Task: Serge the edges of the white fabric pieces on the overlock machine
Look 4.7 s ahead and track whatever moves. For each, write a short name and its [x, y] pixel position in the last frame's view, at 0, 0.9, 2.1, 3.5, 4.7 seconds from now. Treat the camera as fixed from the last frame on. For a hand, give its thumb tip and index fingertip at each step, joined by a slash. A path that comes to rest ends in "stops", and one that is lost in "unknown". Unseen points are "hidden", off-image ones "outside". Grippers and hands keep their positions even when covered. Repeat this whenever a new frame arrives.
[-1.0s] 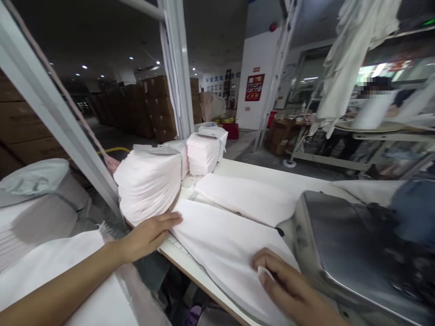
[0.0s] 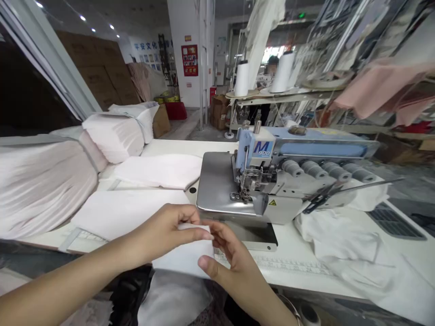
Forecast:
white fabric piece: [185, 256] [206, 259] [232, 223] [225, 241] [224, 251]
left hand: [208, 230]/[190, 233] [194, 223]/[195, 224] [243, 230]/[251, 204] [223, 280]/[228, 247] [195, 288]/[203, 270]
right hand: [201, 256]/[203, 231] [220, 242]/[222, 259] unknown

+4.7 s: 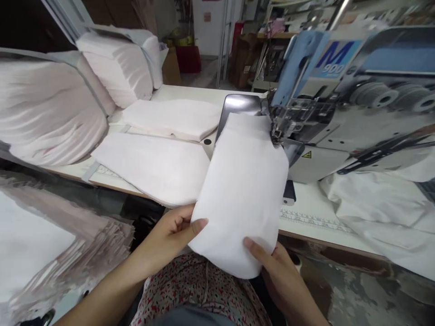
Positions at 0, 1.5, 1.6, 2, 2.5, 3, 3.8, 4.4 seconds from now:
white fabric piece: [241, 195] hidden [268, 146] [262, 129] [258, 139] [254, 141] [237, 107] hidden

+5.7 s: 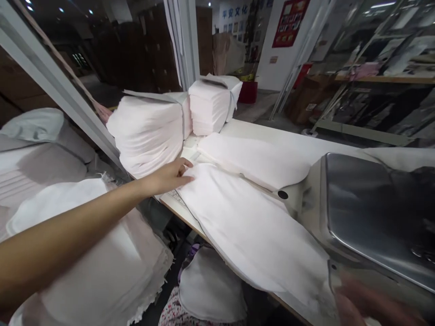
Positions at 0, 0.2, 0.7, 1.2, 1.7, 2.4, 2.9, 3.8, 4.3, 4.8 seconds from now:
white fabric piece: [251, 231] [238, 221] [238, 221] [239, 225] [242, 233] [245, 236] [256, 228] [240, 226] [242, 231] [315, 228]
left hand: [195, 178]/[192, 168] [188, 166]/[185, 161] [209, 188]/[213, 171] [215, 243]/[231, 210] [190, 176]/[197, 176] [206, 174]/[215, 170] [214, 180]/[217, 168] [194, 173]/[196, 164] [209, 203]/[215, 184] [204, 165]/[206, 168]

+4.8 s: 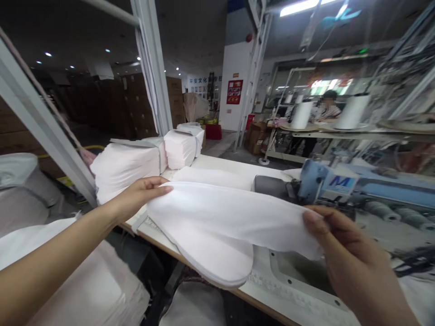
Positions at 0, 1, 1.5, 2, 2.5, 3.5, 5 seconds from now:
white fabric piece: [235, 214] outside [197, 324] [195, 323] [200, 321] [197, 324] outside
left hand: [176, 187]/[178, 191] outside outside [200, 318]/[198, 290] [190, 312]/[186, 291] outside [169, 290]/[163, 288]
right hand: [304, 213]/[298, 212] outside outside [202, 322]/[205, 300] [220, 321]/[218, 311] outside outside

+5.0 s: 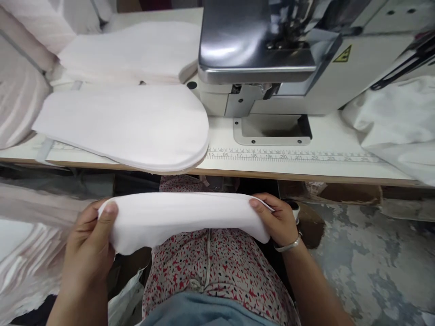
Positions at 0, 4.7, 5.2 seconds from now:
white fabric piece: [184, 216] [182, 198] [182, 198]
white fabric piece: [126, 125] [136, 115] [124, 113]
left hand: [114, 201]/[118, 201] [49, 97]/[50, 101] [33, 105]/[23, 113]

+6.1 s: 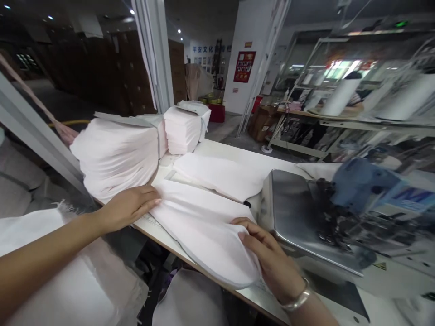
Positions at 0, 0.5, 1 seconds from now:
white fabric piece: [204, 228] [237, 240] [316, 312]
left hand: [158, 202]/[162, 202] [176, 164]/[178, 169] [319, 288]/[293, 284]
right hand: [239, 231]/[233, 229] [324, 291]/[295, 274] [342, 298]/[323, 293]

